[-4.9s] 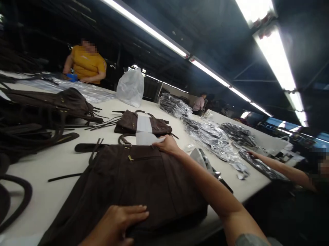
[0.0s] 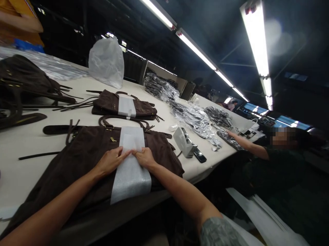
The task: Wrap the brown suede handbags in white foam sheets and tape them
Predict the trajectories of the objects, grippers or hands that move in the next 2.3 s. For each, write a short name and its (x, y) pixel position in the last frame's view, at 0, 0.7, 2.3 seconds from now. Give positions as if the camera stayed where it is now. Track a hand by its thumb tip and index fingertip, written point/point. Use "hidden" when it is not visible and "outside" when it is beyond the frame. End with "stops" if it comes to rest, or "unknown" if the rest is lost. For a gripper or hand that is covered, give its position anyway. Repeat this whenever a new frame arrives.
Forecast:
right hand: (130, 151)/(132, 155) (146, 150)/(144, 151) unknown

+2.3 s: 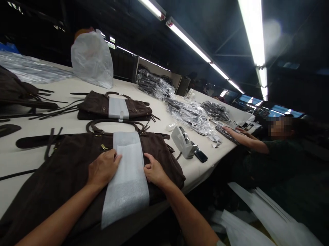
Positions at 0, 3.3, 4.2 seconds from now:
piece of clear tape: hidden (200, 153) (130, 145)
left hand: (120, 155)/(115, 161) (130, 166)/(132, 155) (134, 167)/(134, 154)

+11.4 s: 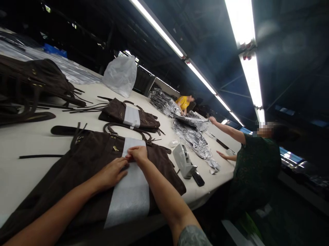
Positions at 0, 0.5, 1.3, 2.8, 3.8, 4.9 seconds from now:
brown suede handbag: (116, 181) (116, 181) (116, 181) (116, 181) (116, 181) (126, 180)
white foam sheet: (132, 182) (132, 182) (131, 183) (132, 179) (132, 181) (141, 177)
piece of clear tape: (127, 156) (129, 159) (134, 159) hidden hidden hidden
left hand: (127, 171)/(129, 169) (128, 172)/(129, 171) (128, 173)/(126, 171) (128, 172)/(127, 169) (127, 179)/(128, 174) (132, 213)/(139, 192)
right hand: (126, 151)/(127, 151) (122, 157)/(130, 158) (137, 168)/(133, 164) (130, 154)/(131, 146) (147, 178)/(146, 165) (176, 187)/(173, 184)

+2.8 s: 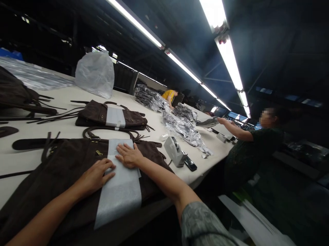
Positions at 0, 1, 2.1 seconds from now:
brown suede handbag: (103, 183) (103, 183) (114, 183)
white foam sheet: (122, 180) (121, 183) (130, 177)
left hand: (116, 174)/(116, 172) (115, 182)/(118, 177) (123, 213)/(129, 191)
right hand: (116, 156)/(117, 148) (136, 176)/(134, 164) (169, 178)/(167, 176)

